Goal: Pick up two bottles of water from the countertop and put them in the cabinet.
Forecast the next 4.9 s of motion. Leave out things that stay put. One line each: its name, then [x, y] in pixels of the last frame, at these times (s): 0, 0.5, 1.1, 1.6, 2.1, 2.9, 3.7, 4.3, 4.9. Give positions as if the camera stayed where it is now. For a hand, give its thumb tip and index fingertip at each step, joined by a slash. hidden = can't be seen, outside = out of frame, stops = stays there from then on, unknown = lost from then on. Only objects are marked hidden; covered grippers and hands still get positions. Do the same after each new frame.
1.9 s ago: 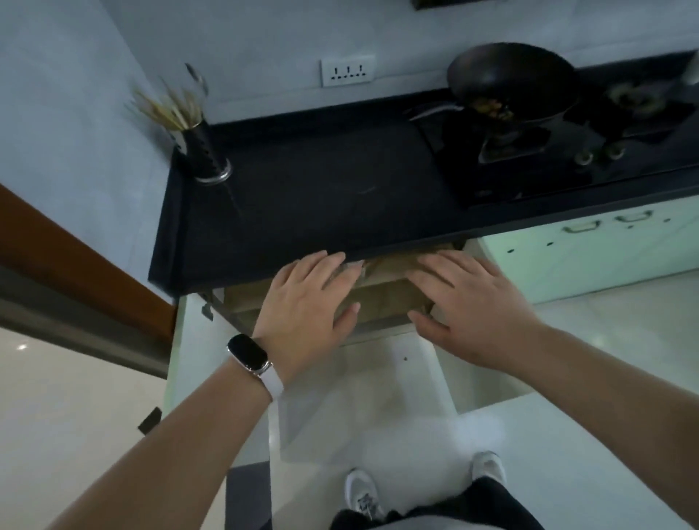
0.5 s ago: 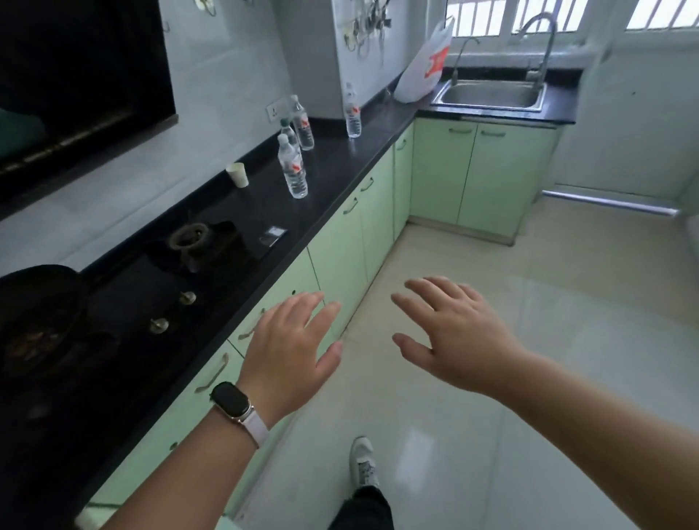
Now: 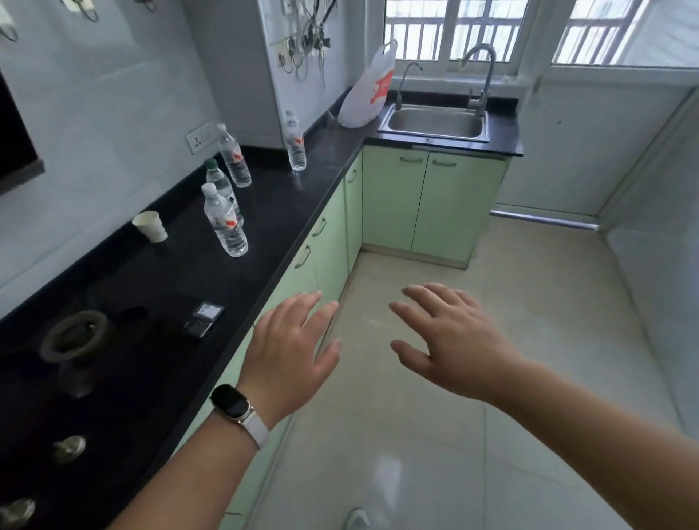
white-capped water bottle with red label: [226, 222] [226, 222] [226, 222] [226, 222] [226, 222] [224, 222] [224, 226] [242, 244] [318, 364]
green-capped water bottle with green label: [222, 188] [222, 188] [222, 188] [222, 188] [222, 188] [222, 188] [222, 187] [232, 198] [285, 297]
left hand: [332, 342]/[327, 309] [347, 247]/[343, 228] [396, 172]/[384, 163] [356, 168]/[344, 162] [281, 154]/[269, 151] [232, 198]/[203, 195] [231, 202]/[208, 194] [249, 214]/[228, 214] [324, 316]/[313, 333]
right hand: [398, 343]/[402, 310] [396, 234]/[400, 217] [426, 162]/[421, 157] [386, 154]/[379, 148] [310, 140]/[305, 137] [238, 174]/[227, 166] [230, 191]/[212, 182] [243, 204]/[221, 192] [306, 301]/[277, 299]

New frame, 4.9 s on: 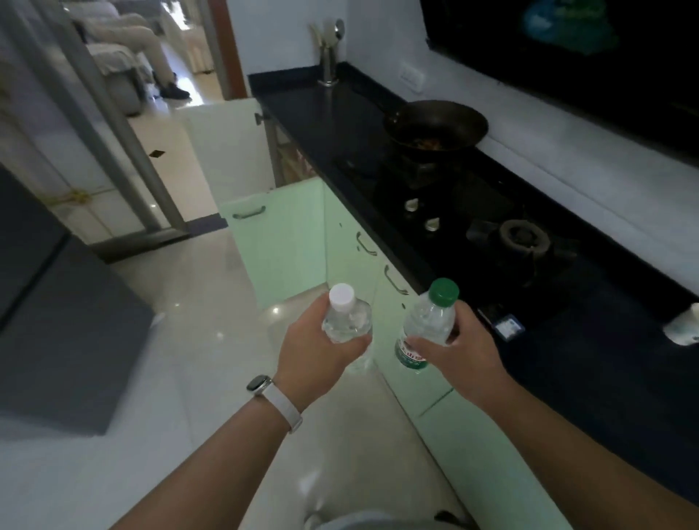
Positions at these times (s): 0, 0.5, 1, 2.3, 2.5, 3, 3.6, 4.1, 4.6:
white-capped water bottle with red label: [348, 326] [203, 308] [175, 222] [89, 120] [102, 116] [147, 83] [208, 80] [221, 88] [220, 94]
green-capped water bottle with green label: [426, 325] [289, 271] [241, 192] [148, 108] [157, 107] [191, 89] [232, 84] [232, 90] [229, 106]
left hand: [371, 335]/[351, 298] [215, 303]/[191, 279] [187, 212]/[167, 194] [94, 116]/[81, 99] [104, 109]/[99, 98] [151, 80]/[146, 67] [205, 80]/[207, 69] [218, 86]/[224, 80] [219, 95]/[225, 86]
right hand: [408, 342]/[426, 313] [269, 286]/[284, 259] [227, 197]/[237, 176] [133, 109]/[147, 96] [143, 108]/[156, 97] [181, 90]/[192, 81] [223, 81]/[240, 79] [225, 88]/[240, 89] [224, 104]/[239, 106]

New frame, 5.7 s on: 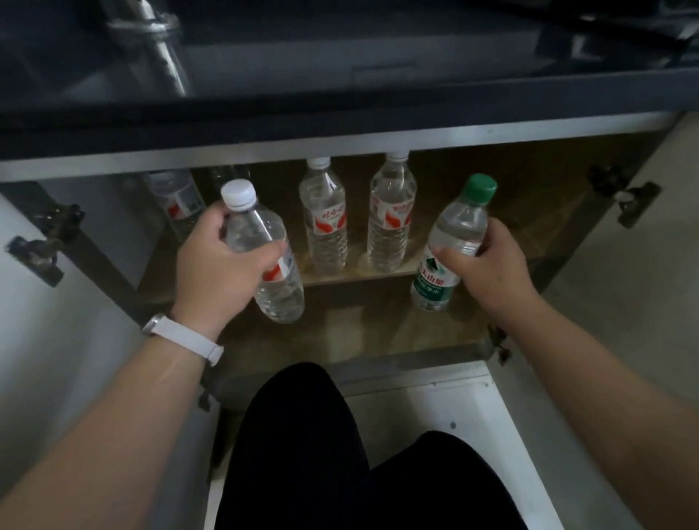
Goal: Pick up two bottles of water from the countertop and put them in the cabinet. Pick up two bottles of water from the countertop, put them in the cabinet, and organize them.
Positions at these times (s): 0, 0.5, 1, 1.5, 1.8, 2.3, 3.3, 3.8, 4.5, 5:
white-capped water bottle with red label: [265, 256] [280, 216] [285, 209] [282, 206] [281, 208] [281, 208] hidden hidden hidden hidden
green-capped water bottle with green label: [451, 246] [445, 202] [432, 199] [433, 197] [436, 196] [436, 196] hidden hidden hidden hidden
left hand: [283, 242]/[249, 205] [296, 195]/[271, 171] [297, 185]/[280, 174] [289, 209]/[264, 172] [286, 244]/[271, 208] [350, 289]/[341, 256] unknown
right hand: [436, 248]/[457, 223] [433, 190]/[457, 170] [420, 185]/[442, 163] [435, 200]/[454, 184] [431, 229]/[443, 208] [425, 281]/[429, 251] unknown

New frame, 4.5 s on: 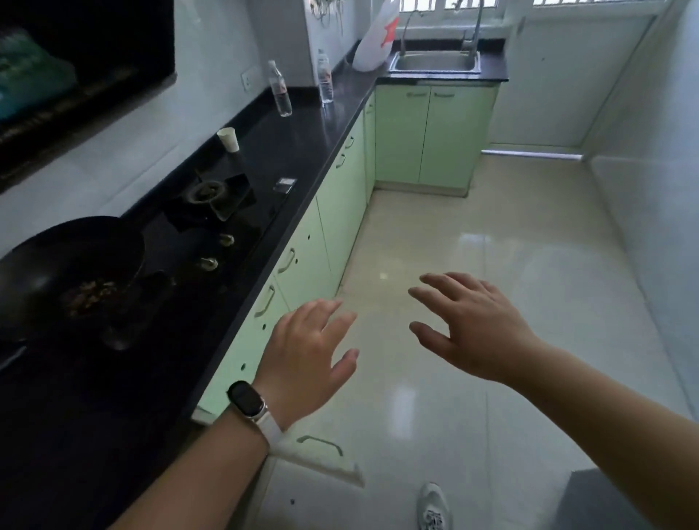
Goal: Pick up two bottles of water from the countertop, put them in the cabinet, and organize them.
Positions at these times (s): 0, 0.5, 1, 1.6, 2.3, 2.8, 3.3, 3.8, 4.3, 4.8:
left hand: [351, 351]/[346, 320] [459, 247]/[449, 228] [455, 167]/[451, 156] [404, 100]/[401, 95] [417, 58]/[408, 56] [379, 59]/[372, 58] [334, 61]/[329, 61] [312, 69]/[303, 72] [294, 77]/[281, 84] [287, 78]/[272, 81]
right hand: [414, 326]/[416, 297] [518, 229]/[514, 214] [499, 155]/[503, 149] [435, 86]/[439, 84] [439, 49]/[434, 50] [403, 44]/[400, 46] [354, 48]/[352, 49] [335, 57]/[332, 55] [329, 64]/[320, 61] [325, 69]/[318, 63]

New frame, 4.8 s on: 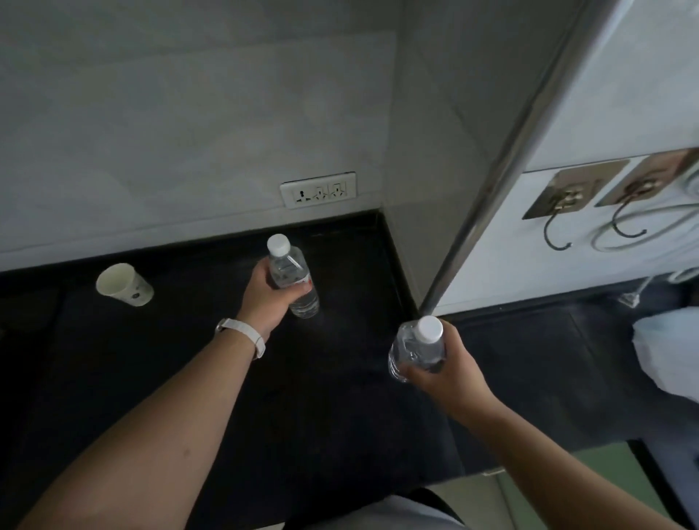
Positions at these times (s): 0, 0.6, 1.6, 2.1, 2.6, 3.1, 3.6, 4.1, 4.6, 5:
white-capped water bottle with red label: [293, 278] [301, 291] [277, 415] outside outside hidden hidden hidden hidden hidden
white-capped water bottle with red label: [415, 350] [417, 345] [391, 384] outside outside hidden hidden hidden hidden hidden
left hand: [309, 287]/[286, 260] [314, 300]/[294, 271] [312, 424]/[260, 400] outside unknown
right hand: [400, 369]/[423, 326] [395, 357]/[425, 325] [388, 431]/[395, 360] outside outside unknown

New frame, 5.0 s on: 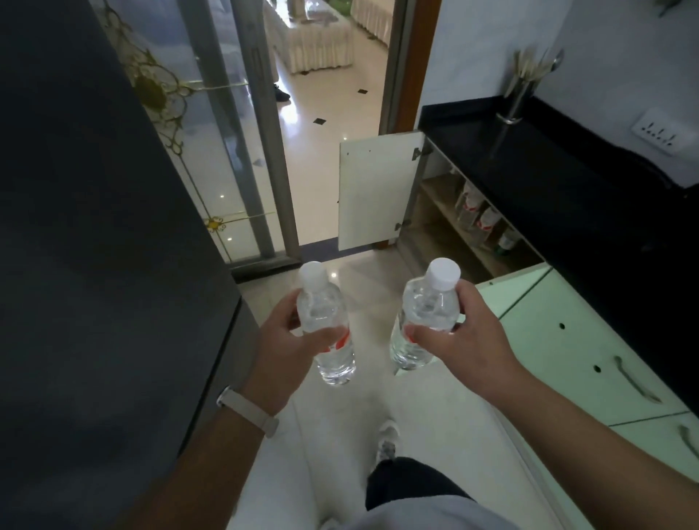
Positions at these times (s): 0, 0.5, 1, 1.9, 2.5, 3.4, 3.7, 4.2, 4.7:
white-capped water bottle with red label: [325, 325] [345, 210] [406, 157] [423, 135] [447, 197] [486, 237] [501, 240] [510, 247] [512, 250]
white-capped water bottle with red label: [424, 316] [428, 196] [478, 169] [465, 153] [476, 216] [502, 254] [519, 259] [526, 266] [530, 272]
left hand: [345, 332]/[324, 295] [363, 218]/[344, 191] [415, 167]/[411, 147] [422, 142]/[433, 130] [445, 202]/[457, 196] [484, 242]/[499, 231] [503, 245]/[517, 234] [510, 251]/[521, 239] [499, 265]/[508, 247]
right hand: [405, 329]/[430, 287] [413, 204]/[432, 181] [462, 174]/[483, 161] [455, 148]/[481, 152] [468, 211]/[488, 217] [498, 248]/[516, 252] [515, 250]/[541, 260] [516, 260]/[534, 268] [508, 266]/[526, 277]

